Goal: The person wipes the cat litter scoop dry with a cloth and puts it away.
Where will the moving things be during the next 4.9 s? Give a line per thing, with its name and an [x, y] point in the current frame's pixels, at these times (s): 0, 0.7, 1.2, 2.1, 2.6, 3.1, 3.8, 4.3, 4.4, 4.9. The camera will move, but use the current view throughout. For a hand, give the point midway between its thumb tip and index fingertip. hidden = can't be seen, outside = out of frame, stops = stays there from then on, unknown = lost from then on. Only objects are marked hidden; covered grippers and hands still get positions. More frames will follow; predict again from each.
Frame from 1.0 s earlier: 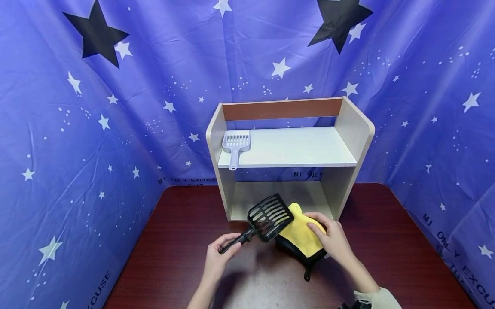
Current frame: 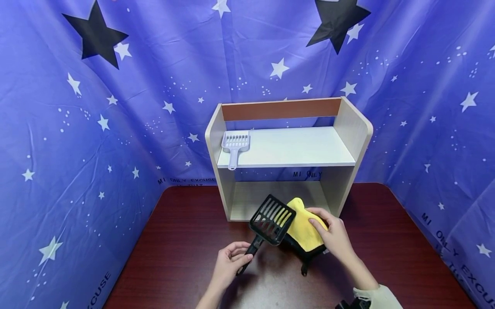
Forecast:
black slotted litter scoop: [268, 227] [270, 231] [271, 230] [266, 225] [263, 222] stops
yellow and black cloth: [305, 229] [305, 227] [302, 225] [294, 229] [289, 235] [284, 243] [281, 250] [279, 254] stops
left hand: [254, 253] [262, 261] [264, 260] [262, 256] [260, 251] stops
right hand: [312, 216] [311, 215] [308, 215] [300, 222] [295, 228] [291, 234] [286, 240] [280, 246] stops

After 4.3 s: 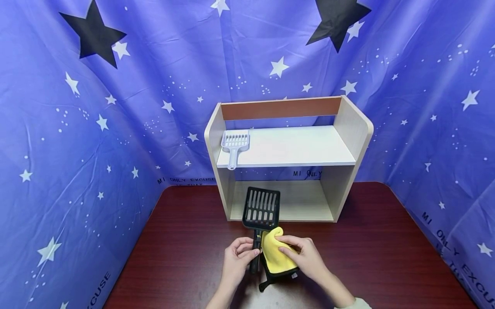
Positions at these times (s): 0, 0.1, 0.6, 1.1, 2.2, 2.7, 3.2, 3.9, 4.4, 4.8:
black slotted litter scoop: [260, 219] [261, 219] [261, 218] [260, 219] [266, 222] [266, 220] [265, 215] [261, 212] [258, 211] [259, 208]
yellow and black cloth: [278, 254] [278, 255] [279, 257] [286, 254] [293, 243] [285, 252] [289, 256] [324, 250] [327, 253] [328, 253]
left hand: [260, 248] [260, 248] [260, 249] [259, 249] [266, 250] [267, 249] [265, 243] [260, 239] stops
right hand: [280, 246] [280, 247] [280, 247] [295, 236] [297, 231] [288, 242] [295, 241] [344, 236] [350, 243] [351, 246]

